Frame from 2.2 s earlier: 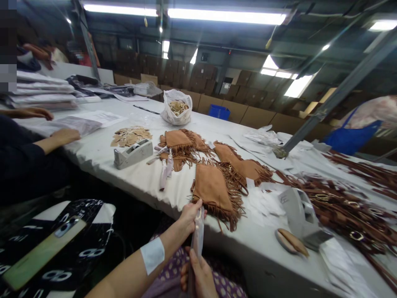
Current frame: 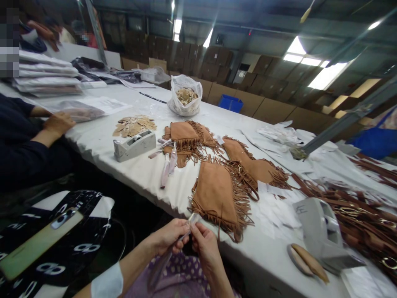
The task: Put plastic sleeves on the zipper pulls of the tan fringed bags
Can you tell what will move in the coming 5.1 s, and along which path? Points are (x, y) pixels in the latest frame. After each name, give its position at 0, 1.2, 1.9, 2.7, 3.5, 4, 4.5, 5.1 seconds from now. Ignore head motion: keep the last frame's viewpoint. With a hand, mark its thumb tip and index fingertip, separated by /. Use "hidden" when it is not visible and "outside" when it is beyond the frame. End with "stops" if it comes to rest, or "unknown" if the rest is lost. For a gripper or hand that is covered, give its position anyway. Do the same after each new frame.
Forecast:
long clear plastic sleeve: (174, 247) hidden hidden (185, 229) (188, 231) (187, 232) (187, 232) (177, 258)
right hand: (191, 223)/(190, 228) (389, 261)/(371, 260) (381, 267)/(376, 271) (271, 268)/(266, 267) (191, 226)/(191, 240) (191, 228)/(192, 244) (205, 234)/(205, 232) (196, 230)/(200, 225)

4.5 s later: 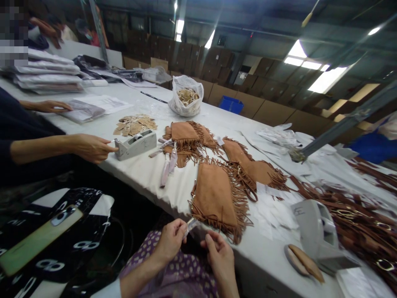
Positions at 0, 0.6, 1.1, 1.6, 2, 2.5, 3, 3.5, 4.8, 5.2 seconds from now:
tan fringed bag: (215, 194) (216, 196) (217, 200) (219, 200) (221, 204) (198, 203) (199, 205) (195, 206) (200, 206) (200, 205)
long clear plastic sleeve: (185, 231) (176, 257) (170, 264) (199, 277) (207, 271) (207, 271) (207, 271) (207, 271) hidden hidden
small translucent white sleeve: hidden hidden hidden hidden hidden hidden hidden hidden (282, 218) (294, 223)
left hand: (187, 223)/(187, 234) (194, 226)/(189, 228) (191, 240)/(194, 233) (195, 222)/(199, 212) (202, 222)/(203, 215) (210, 249)/(208, 257) (206, 250)/(205, 258) (203, 251)/(197, 259) (204, 238)/(205, 238) (214, 233)/(214, 234)
right hand: (204, 233)/(203, 231) (195, 229)/(199, 225) (198, 227)/(198, 235) (210, 237)/(212, 242) (225, 242)/(223, 244) (226, 225)/(230, 221) (216, 251)/(213, 239) (305, 284)/(298, 277) (292, 223)/(289, 227) (289, 227)/(284, 226)

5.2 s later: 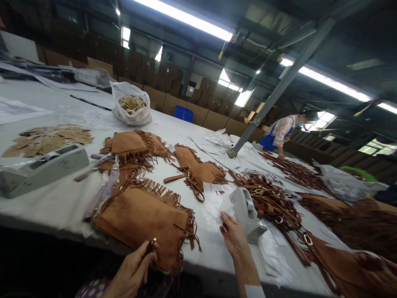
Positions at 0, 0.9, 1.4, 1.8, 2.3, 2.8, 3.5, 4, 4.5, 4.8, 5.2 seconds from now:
small translucent white sleeve: (226, 209) (181, 235) (180, 233) (179, 231) (174, 231) (165, 244) (130, 294) outside (134, 290) (136, 288) (140, 275)
left hand: (155, 250)/(159, 249) (163, 252)/(165, 258) (164, 254)/(160, 265) (164, 253)/(160, 264) (163, 252)/(159, 264) (157, 264)/(163, 256) (128, 261)/(133, 283) (140, 282)/(137, 286) (137, 277)/(135, 281) (139, 276)/(138, 278) (142, 266)/(141, 268)
right hand: (222, 214)/(220, 214) (182, 237)/(182, 236) unknown

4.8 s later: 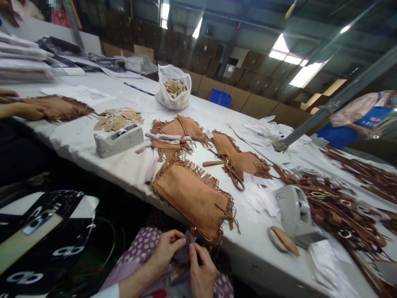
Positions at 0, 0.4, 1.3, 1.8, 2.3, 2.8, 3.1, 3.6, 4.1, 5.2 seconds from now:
small translucent white sleeve: (185, 246) (188, 238) (186, 241) (186, 237) (185, 232) (187, 232) (186, 231) (189, 232) (190, 242) (194, 242)
left hand: (188, 238)/(186, 240) (190, 231)/(189, 233) (194, 224)/(193, 227) (191, 217)/(186, 220) (188, 227)/(185, 235) (184, 226)/(188, 235) (189, 231)/(186, 240) (189, 235)/(193, 236) (187, 246)/(198, 241) (195, 239)/(192, 251)
right hand: (191, 244)/(190, 242) (194, 237)/(193, 236) (196, 232)/(192, 234) (193, 228)/(190, 236) (193, 227)/(192, 240) (189, 226)/(192, 239) (188, 229)/(188, 240) (190, 230)/(191, 240) (203, 225)/(192, 231) (195, 234)/(194, 238)

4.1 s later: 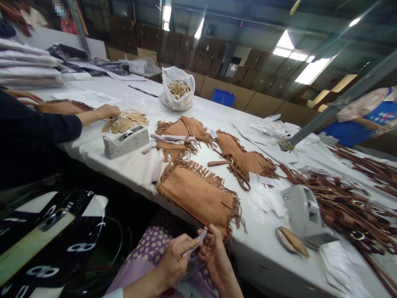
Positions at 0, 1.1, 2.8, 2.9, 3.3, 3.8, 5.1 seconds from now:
left hand: (194, 245)/(206, 240) (202, 238)/(199, 251) unknown
right hand: (210, 224)/(199, 231) (202, 233)/(201, 238) unknown

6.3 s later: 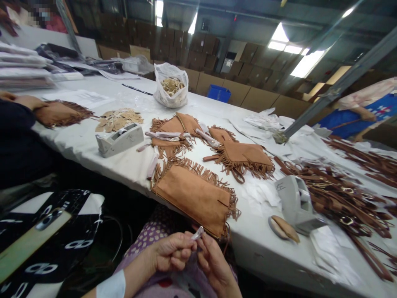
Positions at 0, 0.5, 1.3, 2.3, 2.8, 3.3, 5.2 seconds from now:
tan fringed bag: (193, 197) (196, 197) (198, 172) (175, 118) stops
tan fringed bag: (246, 155) (246, 155) (246, 155) (252, 153) (252, 155) (253, 166) hidden
long clear plastic sleeve: hidden (200, 256) (203, 236) hidden hidden hidden hidden
left hand: (194, 243)/(196, 248) (189, 206)/(189, 208) (194, 165)/(190, 172) (215, 141)/(220, 137) (222, 146)/(221, 145) (229, 159)/(219, 165) unknown
right hand: (202, 233)/(194, 237) (253, 219)/(253, 218) (253, 213)/(250, 213) unknown

